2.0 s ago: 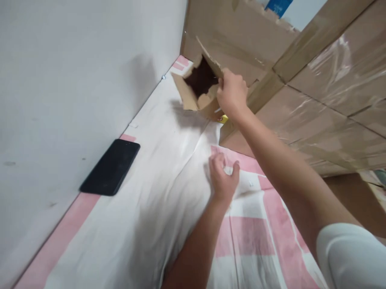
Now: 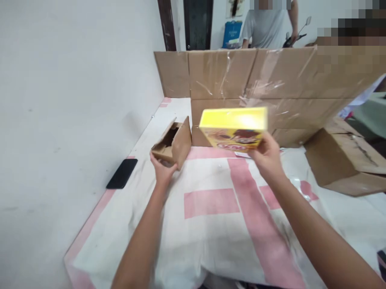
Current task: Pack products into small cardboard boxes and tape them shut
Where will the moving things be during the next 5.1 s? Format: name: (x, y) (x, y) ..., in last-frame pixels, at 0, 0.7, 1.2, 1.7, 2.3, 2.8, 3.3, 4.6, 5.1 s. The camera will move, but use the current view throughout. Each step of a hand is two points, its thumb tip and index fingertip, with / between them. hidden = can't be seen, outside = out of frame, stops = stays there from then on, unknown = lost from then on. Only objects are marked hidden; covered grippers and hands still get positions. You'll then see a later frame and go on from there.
small brown cardboard box with old tape: (174, 146) (231, 207) (231, 212) (221, 208) (225, 206) (231, 213) (234, 212) (217, 187) (217, 187)
yellow snack box: (234, 130) (265, 172) (269, 167) (224, 188) (224, 192) (222, 181) stops
left hand: (175, 161)/(149, 150) (237, 231)/(235, 218) (226, 193)/(212, 193) (186, 178)/(187, 186) (179, 193)/(196, 189) (197, 221)/(204, 180) unknown
right hand: (245, 149)/(246, 134) (329, 194)/(319, 171) (310, 194)/(311, 172) (251, 199)/(241, 196) (250, 211)/(237, 183) (298, 185)/(287, 172) (275, 186)/(265, 180) (310, 169)/(305, 172) (325, 174)/(321, 175)

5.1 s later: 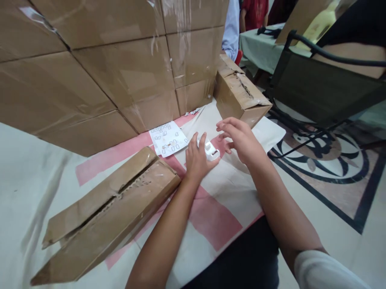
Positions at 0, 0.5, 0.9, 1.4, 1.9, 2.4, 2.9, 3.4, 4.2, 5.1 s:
small brown cardboard box with old tape: (112, 215) (112, 215) (112, 215) (112, 215) (112, 215) (112, 215) (112, 215) (112, 215) (112, 215) (132, 200)
strip of clear tape: hidden hidden hidden (216, 159) (215, 164) (215, 164) (214, 164) (217, 166) (216, 181) (82, 192)
left hand: (218, 157)/(204, 133) (217, 156)/(205, 134) (216, 156)/(201, 132) (216, 155)/(201, 132) (215, 156)/(201, 132) (214, 156)/(200, 132) (215, 157)/(202, 133) (215, 156)/(201, 133) (214, 157)/(203, 134) (112, 225)/(134, 199)
right hand: (218, 127)/(217, 129) (210, 142)/(213, 149) (211, 146)/(215, 150) (215, 159)/(224, 165) (212, 163)/(224, 165) (215, 167)/(228, 164) (216, 166)/(220, 164) (219, 167)/(222, 166) (216, 188)/(218, 186) (91, 194)/(89, 194)

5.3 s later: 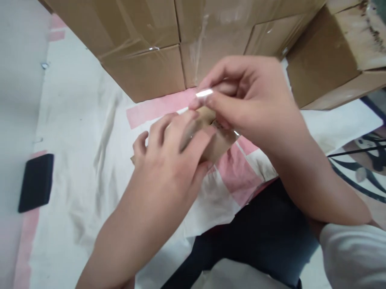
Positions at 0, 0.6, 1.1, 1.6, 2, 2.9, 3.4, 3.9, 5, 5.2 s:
small brown cardboard box with old tape: (202, 140) (202, 170) (199, 168) (198, 170) (191, 161) (199, 165) (195, 164) (195, 166) (225, 192) (220, 194)
strip of clear tape: (203, 95) (195, 136) (192, 133) (194, 130) hidden hidden hidden hidden (219, 156) (212, 162)
left hand: (201, 158)/(208, 132) (200, 145)/(183, 140) (188, 133)/(183, 136) (191, 133)/(184, 138) (182, 131)/(177, 135) (190, 138)/(208, 133) (199, 128)/(199, 130) (197, 133)/(207, 106) (217, 151)/(209, 116) (211, 156)/(205, 121)
right hand: (198, 95)/(205, 101) (203, 131)/(216, 139) (201, 131)/(215, 137) (202, 124)/(221, 133) (211, 111)/(234, 123) (222, 120)/(223, 128) (223, 139)/(207, 129) (219, 137)/(210, 119) (231, 151)/(209, 108) (228, 124)/(212, 113)

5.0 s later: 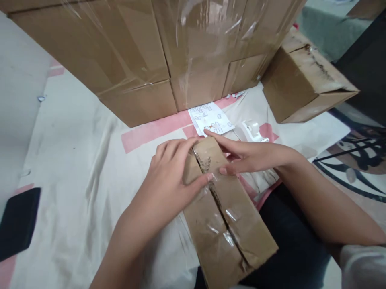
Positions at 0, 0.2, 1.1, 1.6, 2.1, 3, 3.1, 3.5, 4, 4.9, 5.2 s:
small brown cardboard box with old tape: (223, 210) (219, 212) (213, 214) (213, 215) (213, 215) (134, 184) (130, 184) (120, 199) stops
strip of clear tape: (212, 177) (207, 183) (198, 187) (198, 186) (199, 186) hidden hidden hidden hidden hidden hidden
white sticker sheet: (210, 120) (210, 120) (207, 125) (211, 142) (211, 142) (208, 131) (211, 130) (219, 111) (217, 118) (209, 120) (207, 120)
left hand: (210, 173)/(199, 140) (205, 177)/(197, 144) (194, 185)/(179, 153) (194, 184)/(180, 155) (195, 184)/(181, 154) (155, 227)/(170, 208) (180, 231)/(195, 230) (231, 123)/(226, 111) (222, 128)/(219, 129) (220, 131)/(218, 129) (221, 131)/(219, 132)
right hand: (223, 172)/(199, 132) (218, 145)/(203, 134) (206, 125)/(204, 121) (198, 131)/(201, 131) (204, 127)/(200, 130) (228, 119)/(225, 121) (232, 119)/(228, 120) (235, 123)/(232, 119) (230, 127)/(237, 127) (230, 125)/(232, 129) (227, 127)/(230, 130)

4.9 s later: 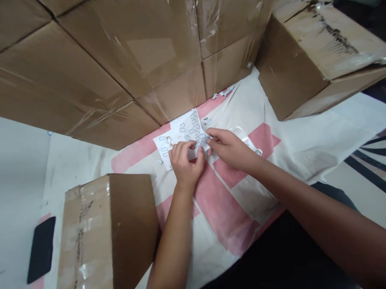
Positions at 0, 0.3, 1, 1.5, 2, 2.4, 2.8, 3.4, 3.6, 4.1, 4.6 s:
small brown cardboard box with old tape: (109, 234) (109, 234) (109, 234) (109, 234) (109, 234) (109, 234) (109, 234) (109, 234) (109, 234) (109, 234) (119, 236)
white sticker sheet: (182, 140) (181, 139) (190, 143) (191, 142) (191, 140) (191, 141) (190, 139) (182, 140) stops
left hand: (200, 148)/(197, 147) (200, 148)/(199, 149) (202, 150)/(203, 152) (203, 151)/(204, 154) (203, 152)/(205, 156) (204, 152)/(205, 156) (205, 153)/(206, 157) (194, 149)/(195, 152) (194, 150)/(195, 152) (167, 159)/(151, 149) (125, 271)/(117, 244)
right hand: (208, 141)/(210, 147) (204, 144)/(208, 148) (205, 143)/(208, 149) (204, 142)/(202, 145) (205, 142)/(202, 146) (205, 142)/(201, 146) (205, 139)/(202, 143) (205, 146)/(199, 132) (203, 147)/(199, 149) (208, 139)/(207, 145) (182, 202)/(185, 202)

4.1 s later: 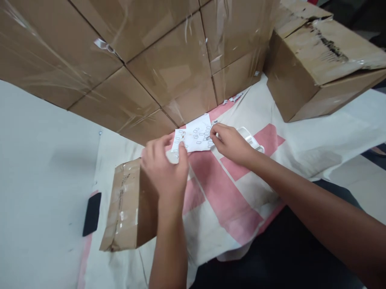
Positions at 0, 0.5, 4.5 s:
small brown cardboard box with old tape: (130, 206) (143, 209) hidden
left hand: (181, 147)/(171, 139) (148, 227)/(146, 202) (81, 180)/(88, 179)
right hand: (214, 136)/(212, 141) (190, 181)/(193, 182) (150, 214)/(127, 214)

